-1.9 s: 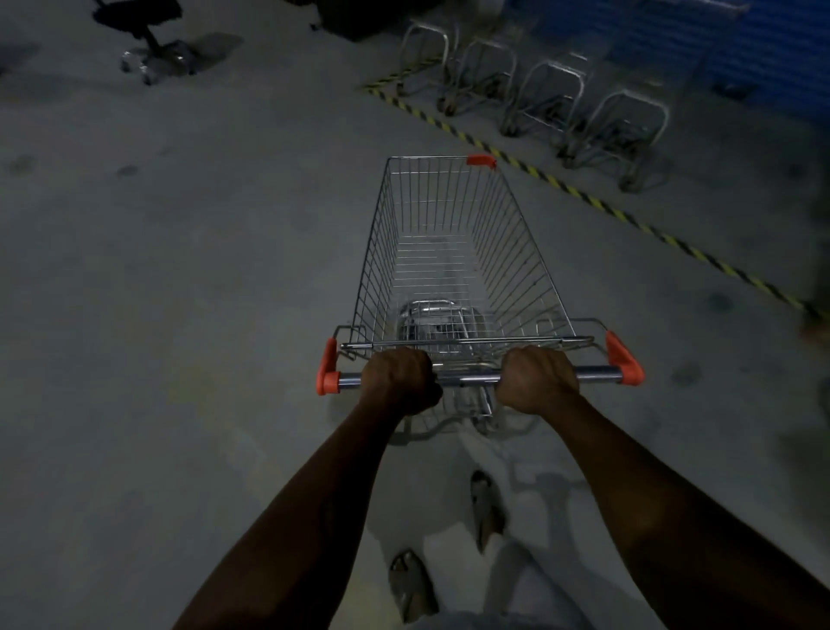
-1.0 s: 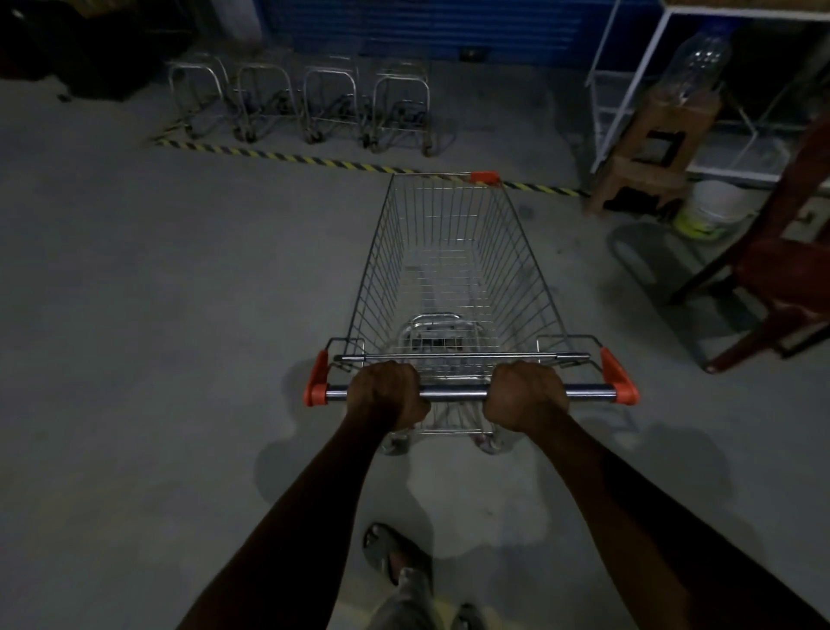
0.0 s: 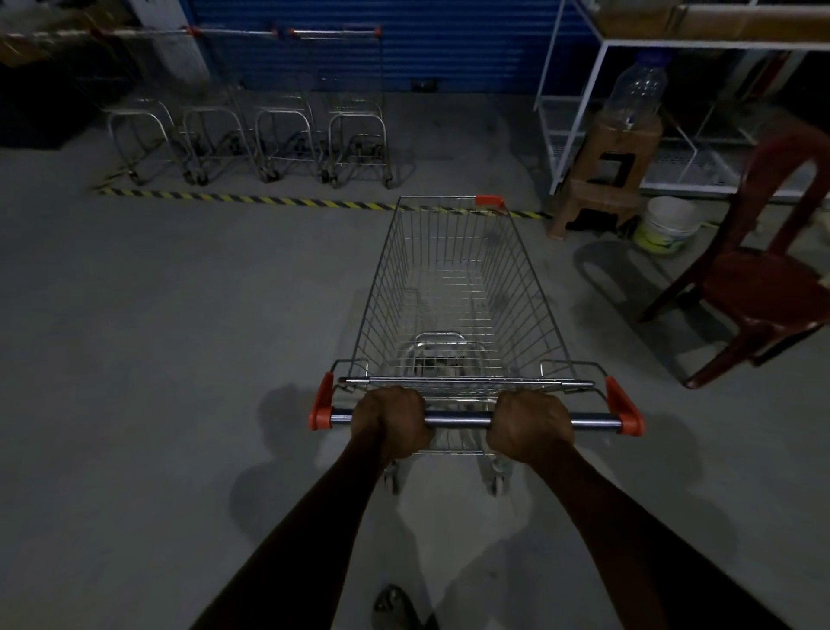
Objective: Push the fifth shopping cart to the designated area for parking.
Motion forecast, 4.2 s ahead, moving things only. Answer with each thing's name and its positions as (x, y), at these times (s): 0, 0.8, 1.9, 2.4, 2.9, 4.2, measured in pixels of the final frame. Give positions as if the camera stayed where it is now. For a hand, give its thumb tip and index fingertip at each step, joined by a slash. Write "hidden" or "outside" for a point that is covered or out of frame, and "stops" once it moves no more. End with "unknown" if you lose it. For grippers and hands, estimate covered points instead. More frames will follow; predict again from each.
wire shopping cart with red trim: (454, 309) (454, 222) (457, 126) (458, 96) (456, 75) (457, 40)
left hand: (428, 420)/(409, 416) (429, 276)/(416, 273) (436, 142)/(429, 141) (441, 101)/(433, 103) (445, 77)/(437, 81) (446, 40)/(441, 42)
right hand: (504, 437)/(513, 433) (481, 274)/(488, 275) (471, 140)/(478, 147) (467, 97)/(472, 104) (469, 78)/(473, 80) (466, 36)/(469, 39)

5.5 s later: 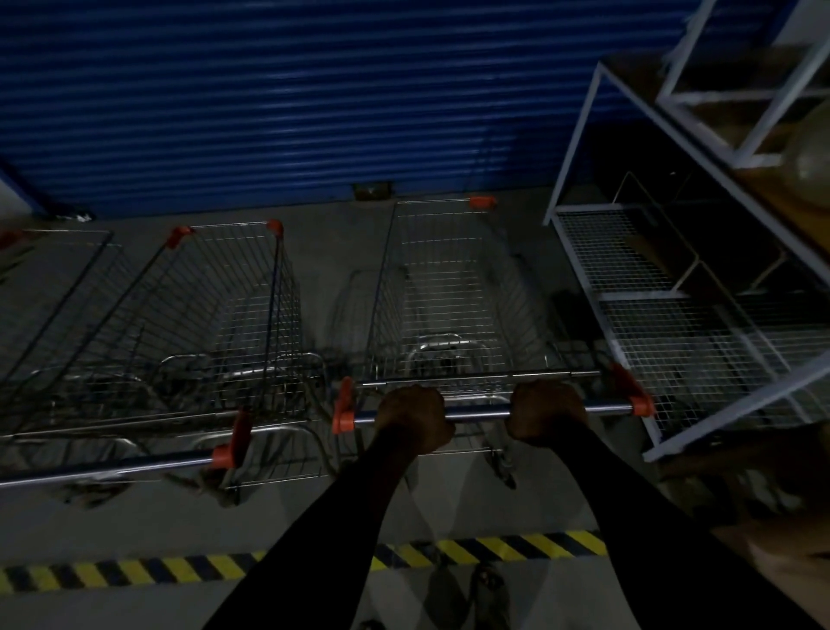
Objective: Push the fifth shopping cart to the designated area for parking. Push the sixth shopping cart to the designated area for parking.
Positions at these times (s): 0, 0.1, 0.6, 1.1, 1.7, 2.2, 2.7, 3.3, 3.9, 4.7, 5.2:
wire shopping cart with red trim: (456, 307) (457, 307) (451, 302) (454, 299) (463, 325) (463, 325) (463, 325) (463, 325) (463, 325) (463, 325) hidden
left hand: (450, 424)/(431, 409) (451, 424)/(432, 409) (460, 421)/(438, 407) (483, 399)/(462, 380) (378, 361)/(357, 319) unknown
right hand: (516, 420)/(527, 410) (515, 417)/(526, 407) (509, 414)/(516, 402) (503, 377)/(501, 369) (475, 379)/(482, 325) outside unknown

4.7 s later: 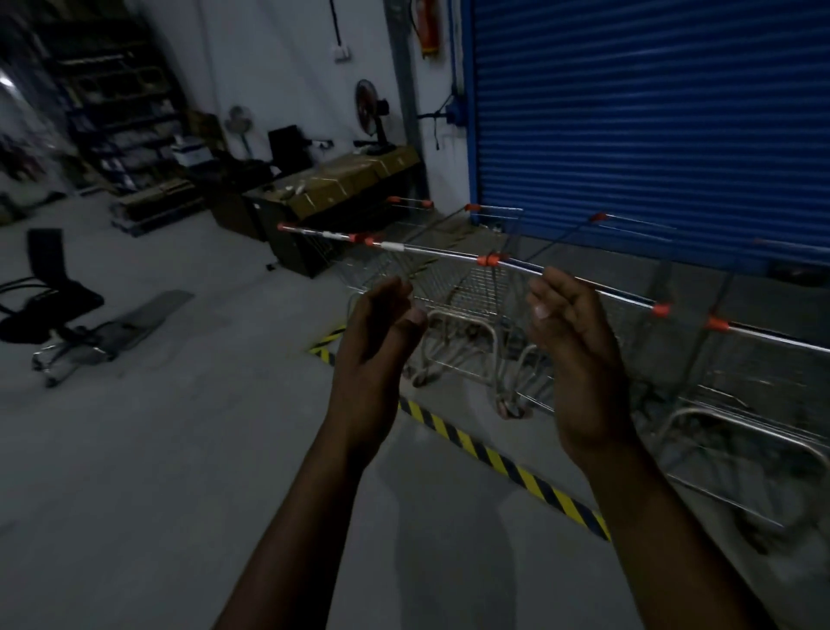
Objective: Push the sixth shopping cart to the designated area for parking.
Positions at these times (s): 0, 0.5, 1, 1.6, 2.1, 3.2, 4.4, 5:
wire shopping cart with red trim: (376, 257) (376, 257) (376, 257) (376, 257) (376, 257) (394, 250) (379, 242) (380, 235)
left hand: (417, 311)/(403, 277) (331, 244)/(331, 232) (284, 207)/(287, 200) (274, 189)/(277, 185) (289, 183)/(292, 182) (309, 235)/(310, 234) stops
right hand: (534, 305)/(537, 268) (407, 237)/(412, 221) (340, 203)/(345, 197) (312, 186)/(310, 188) (308, 194)/(305, 192) (308, 231)/(320, 237) (316, 233)/(322, 235) (322, 233)/(330, 236)

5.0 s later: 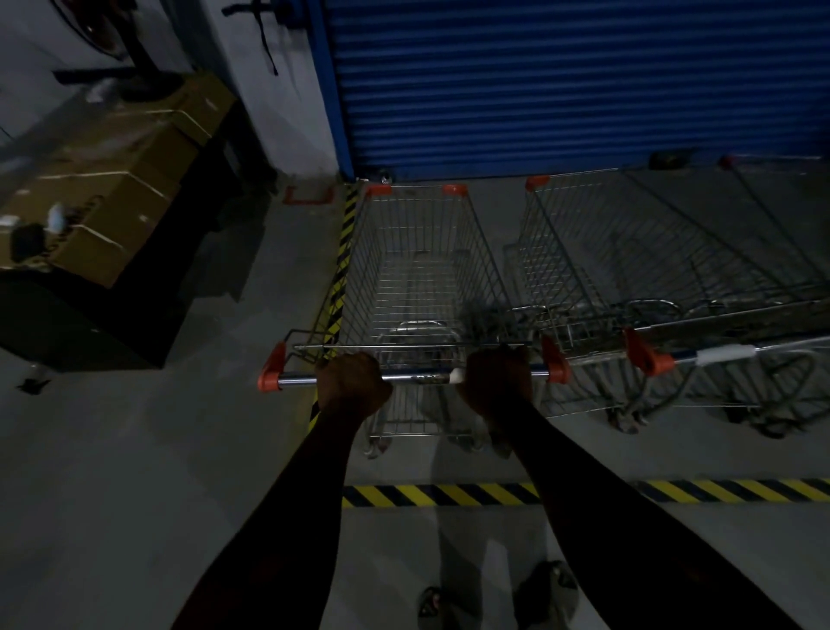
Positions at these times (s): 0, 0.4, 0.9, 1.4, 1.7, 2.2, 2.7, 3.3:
left hand: (383, 384)/(363, 375) (382, 377)/(367, 369) (405, 355)/(398, 351) (448, 288)/(427, 276) (499, 267)/(479, 250) outside outside outside
right hand: (459, 377)/(478, 374) (448, 373)/(461, 369) (451, 372)/(463, 377) (491, 319)/(505, 291) (567, 287)/(576, 252) outside outside outside

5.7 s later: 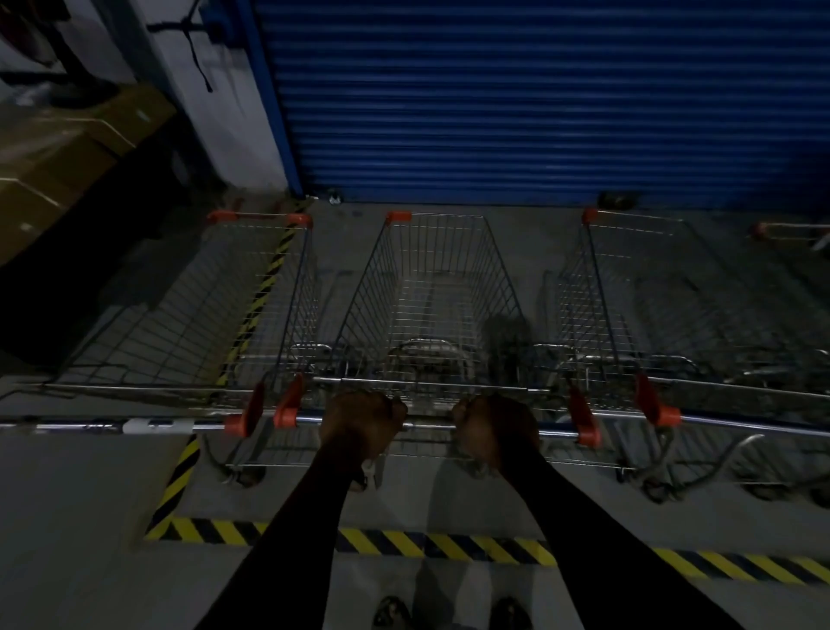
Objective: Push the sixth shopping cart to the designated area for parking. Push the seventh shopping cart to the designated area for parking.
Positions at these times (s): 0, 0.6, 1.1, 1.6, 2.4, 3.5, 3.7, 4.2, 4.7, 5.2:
wire shopping cart with red trim: (674, 325) (674, 325) (674, 325) (674, 325) (674, 325) (674, 325) (674, 325) (674, 325) (665, 317) (650, 313)
left hand: (397, 403)/(380, 417) (408, 412)/(395, 425) (461, 341)/(470, 332) (687, 388)/(637, 340) unknown
right hand: (462, 407)/(475, 422) (476, 412)/(486, 432) (533, 350)/(532, 330) (722, 373)/(695, 323) outside outside outside outside (823, 420)/outside (829, 407)/outside

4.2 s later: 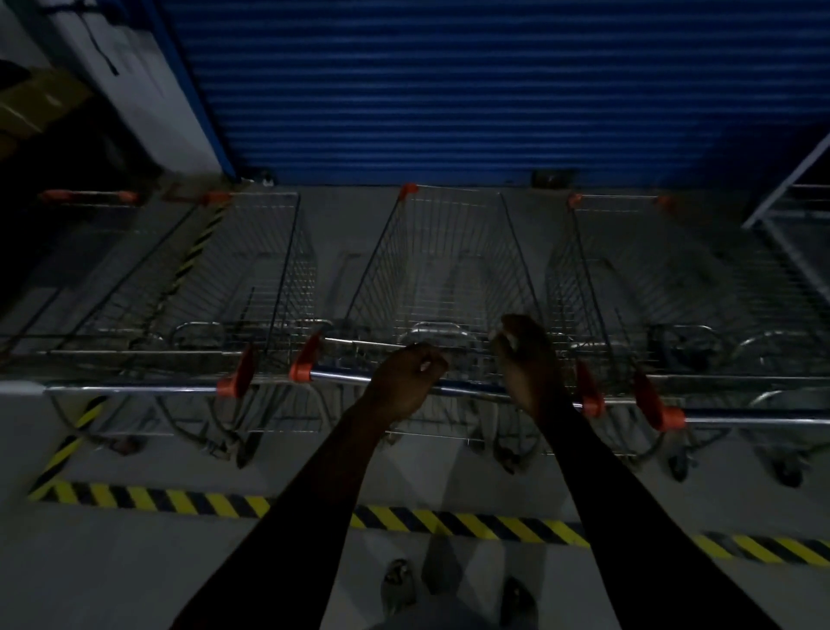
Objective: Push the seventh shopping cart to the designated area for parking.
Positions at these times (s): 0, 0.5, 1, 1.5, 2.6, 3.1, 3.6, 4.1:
wire shopping cart with red trim: (444, 286) (443, 286) (422, 283) (429, 290) (432, 297) (441, 305) stops
left hand: (447, 363)/(450, 371) (373, 358)/(362, 370) (374, 385)/(368, 399) (367, 379)/(351, 394) (394, 367)/(384, 381) (522, 295)/(512, 273) outside/(737, 360) unknown
right hand: (496, 334)/(499, 325) (444, 375)/(467, 399) (475, 365)/(486, 377) (454, 381)/(465, 401) (478, 363)/(478, 377) (571, 309)/(567, 284) outside unknown

